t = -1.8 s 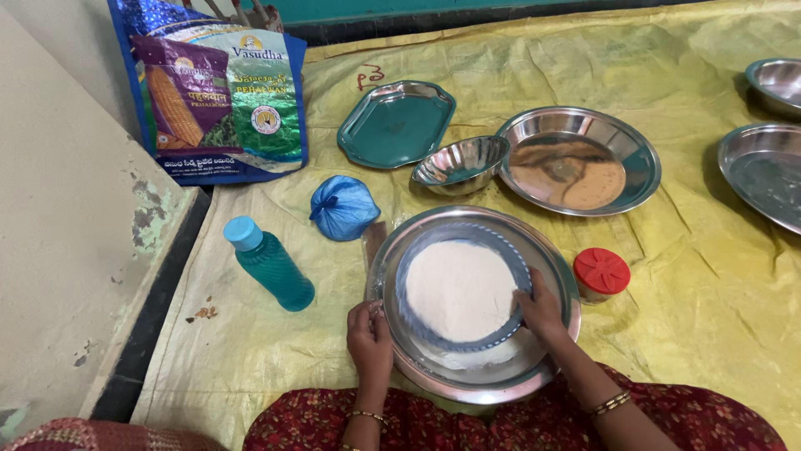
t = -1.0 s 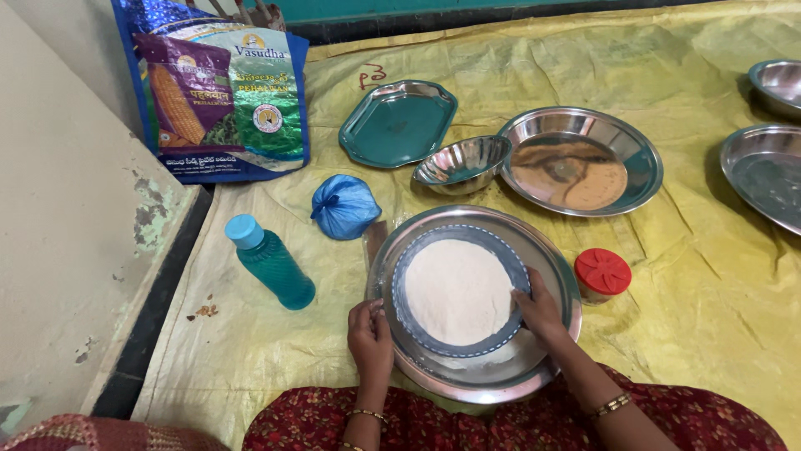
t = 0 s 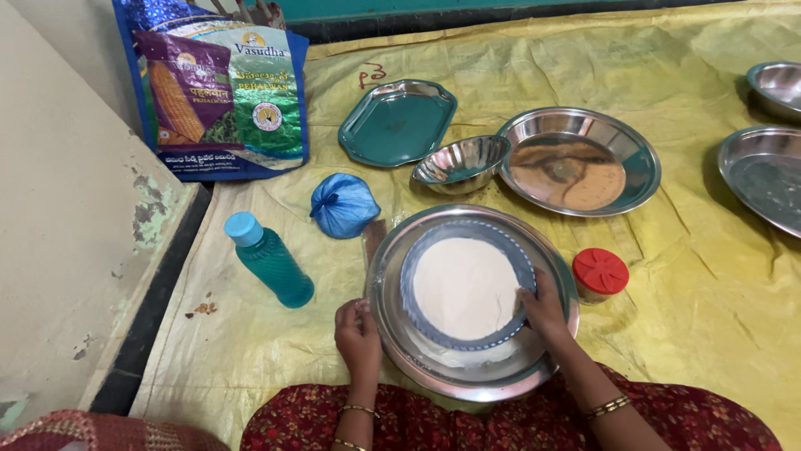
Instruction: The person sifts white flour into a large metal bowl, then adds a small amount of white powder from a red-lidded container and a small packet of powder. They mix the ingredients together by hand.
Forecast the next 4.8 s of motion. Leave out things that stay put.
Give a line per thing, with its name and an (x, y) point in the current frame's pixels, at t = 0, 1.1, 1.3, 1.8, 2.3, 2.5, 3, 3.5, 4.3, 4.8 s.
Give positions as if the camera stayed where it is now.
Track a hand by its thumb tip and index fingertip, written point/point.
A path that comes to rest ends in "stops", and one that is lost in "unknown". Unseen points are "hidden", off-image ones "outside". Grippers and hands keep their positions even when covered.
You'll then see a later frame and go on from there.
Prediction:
left hand: (365, 308)/(367, 303) (369, 313)/(370, 306) (370, 312)/(371, 305) (371, 313)/(372, 306) (373, 313)/(373, 307) (373, 312)/(373, 306) (405, 308)/(384, 284) (393, 295)/(384, 287) (410, 321)/(404, 310) (385, 307)/(371, 288)
right hand: (521, 289)/(528, 266) (519, 296)/(524, 271) (518, 294)/(521, 270) (521, 294)/(529, 272) (517, 293)/(524, 270) (521, 288)/(531, 263) (508, 291)/(511, 278) (515, 300)/(516, 275) (521, 289)/(525, 265) (507, 307)/(522, 280)

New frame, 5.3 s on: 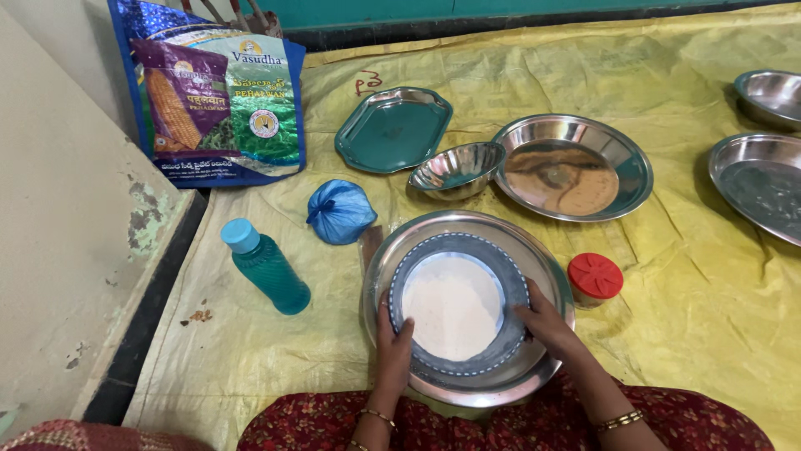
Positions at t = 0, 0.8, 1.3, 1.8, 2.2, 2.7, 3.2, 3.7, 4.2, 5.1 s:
blue round sieve: (458, 303) (465, 299) (457, 296) (459, 292) (451, 289) (462, 292) (473, 277) (477, 272) (460, 296) (466, 281)
left hand: (411, 318)/(390, 291) (420, 318)/(395, 287) (374, 311)/(375, 287) (399, 309)/(382, 286) (373, 310)/(384, 289) (406, 310)/(385, 287) (373, 307)/(371, 290) (383, 306)/(373, 287) (405, 314)/(388, 281) (389, 305)/(371, 288)
right hand: (513, 306)/(515, 276) (515, 309)/(528, 278) (510, 319)/(519, 288) (515, 307)/(526, 278) (502, 319)/(522, 291) (514, 305)/(523, 278) (511, 315)/(527, 294) (523, 312)/(542, 287) (516, 308)/(528, 283) (519, 305)/(537, 279)

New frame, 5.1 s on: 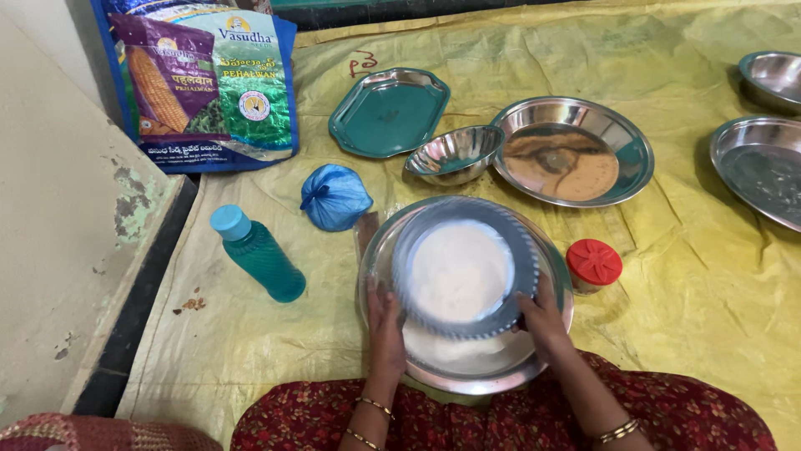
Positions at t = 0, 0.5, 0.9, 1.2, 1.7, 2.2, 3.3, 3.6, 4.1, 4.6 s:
blue round sieve: (466, 268) (452, 275) (454, 270) (459, 272) (469, 263) (443, 278) (448, 275) (477, 255) (449, 274) (440, 266)
left hand: (387, 292)/(368, 275) (406, 302)/(387, 279) (378, 294)/(373, 275) (367, 295)/(366, 282) (365, 299)/(368, 283) (406, 306)/(371, 276) (409, 304)/(374, 272) (379, 290)/(367, 269) (369, 292)/(386, 274) (399, 305)/(367, 277)
right hand: (519, 293)/(537, 266) (501, 305)/(518, 280) (505, 305)/(522, 276) (506, 310)/(523, 287) (507, 309)/(529, 284) (493, 303)/(516, 288) (505, 295)/(527, 272) (516, 305)/(544, 278) (492, 318)/(514, 291) (492, 300)/(510, 273)

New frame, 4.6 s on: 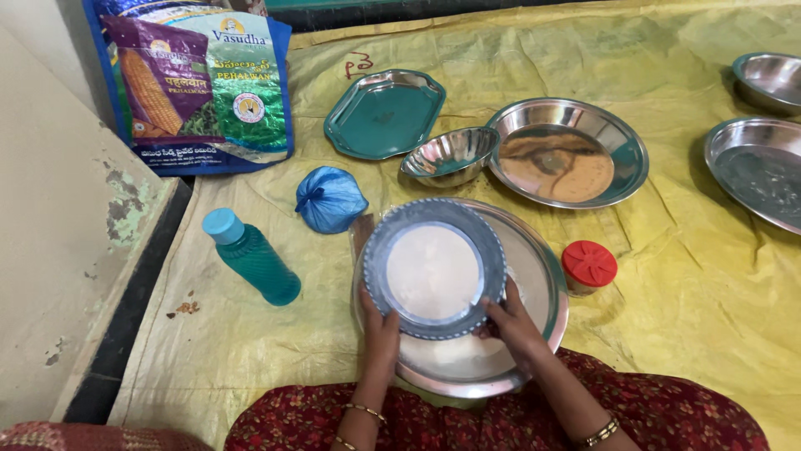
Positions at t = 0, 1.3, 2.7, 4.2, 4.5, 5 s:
blue round sieve: (434, 268) (449, 264) (184, 309) (192, 330) stops
large steel mixing bowl: (461, 298) (461, 298) (461, 298) (481, 297) (478, 297) (459, 279)
left hand: (394, 308)/(361, 280) (368, 285)/(358, 273) (191, 347)/(172, 352) (401, 318)/(388, 301) (391, 311)/(383, 291) (356, 326)/(348, 297)
right hand: (487, 302)/(504, 275) (502, 295)/(511, 272) (511, 297)/(503, 287) (559, 251)/(569, 250) (564, 267)/(571, 268) (570, 242)/(574, 240)

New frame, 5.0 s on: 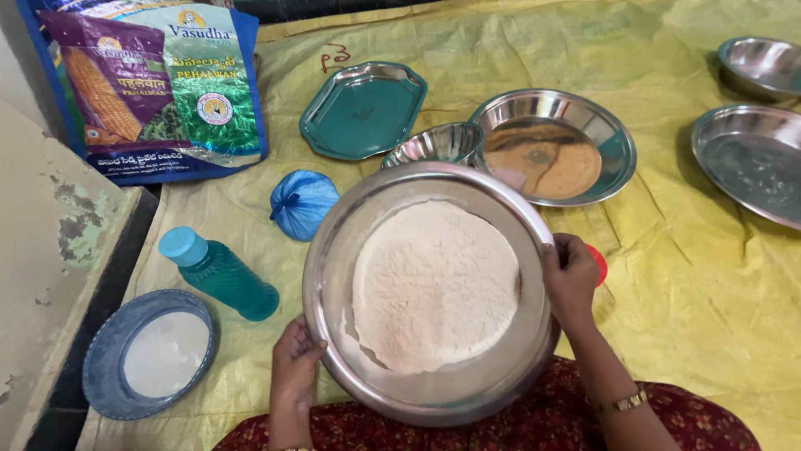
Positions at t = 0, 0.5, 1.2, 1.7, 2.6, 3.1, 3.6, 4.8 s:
large steel mixing bowl: (432, 293) (442, 287) (451, 276) (462, 303) (449, 306) stops
red container lid: (598, 264) (598, 264) (598, 264) (598, 264) (598, 264) (598, 264) (598, 264) (603, 232)
small clear plastic container: (571, 289) (571, 289) (571, 289) (571, 289) (571, 289) (571, 289) (571, 289) (595, 257)
left hand: (326, 345)/(316, 313) (345, 304)/(345, 281) (366, 304)/(356, 283) (362, 318)/(357, 297) (355, 319)/(338, 311) (355, 319)/(340, 309) (357, 321)/(341, 311) (410, 321)/(387, 294)
right hand: (547, 247)/(551, 244) (537, 250)/(542, 240) (547, 273)/(534, 274) (533, 286)/(522, 281) (453, 311)/(450, 306) (457, 316)/(442, 315) (467, 308)/(441, 301) (576, 255)/(624, 209)

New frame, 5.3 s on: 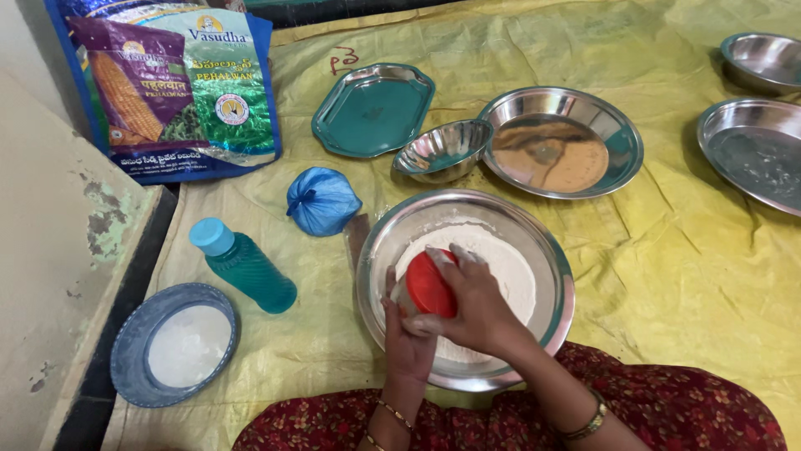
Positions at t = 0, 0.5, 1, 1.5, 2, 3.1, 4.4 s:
red container lid: (433, 283) (431, 293) (520, 229) (610, 307) (603, 314) stops
small clear plastic container: (417, 298) (417, 310) (432, 310) (427, 313) (450, 320) (428, 310) (334, 294)
small crumpled powder packet: hidden hidden (419, 301) (413, 305) (437, 307) (437, 293) (348, 237)
left hand: (382, 299)/(395, 269) (392, 299)/(418, 278) (383, 294)/(435, 286) (379, 296)/(426, 286) (398, 296)/(445, 292) (377, 296)/(417, 284) (289, 312)/(318, 283)
right hand: (417, 321)/(434, 251) (406, 323)/(407, 281) (507, 267)/(504, 233) (596, 272)/(621, 263) (494, 330)/(478, 284) (461, 300)/(450, 283) (363, 242)/(361, 229)

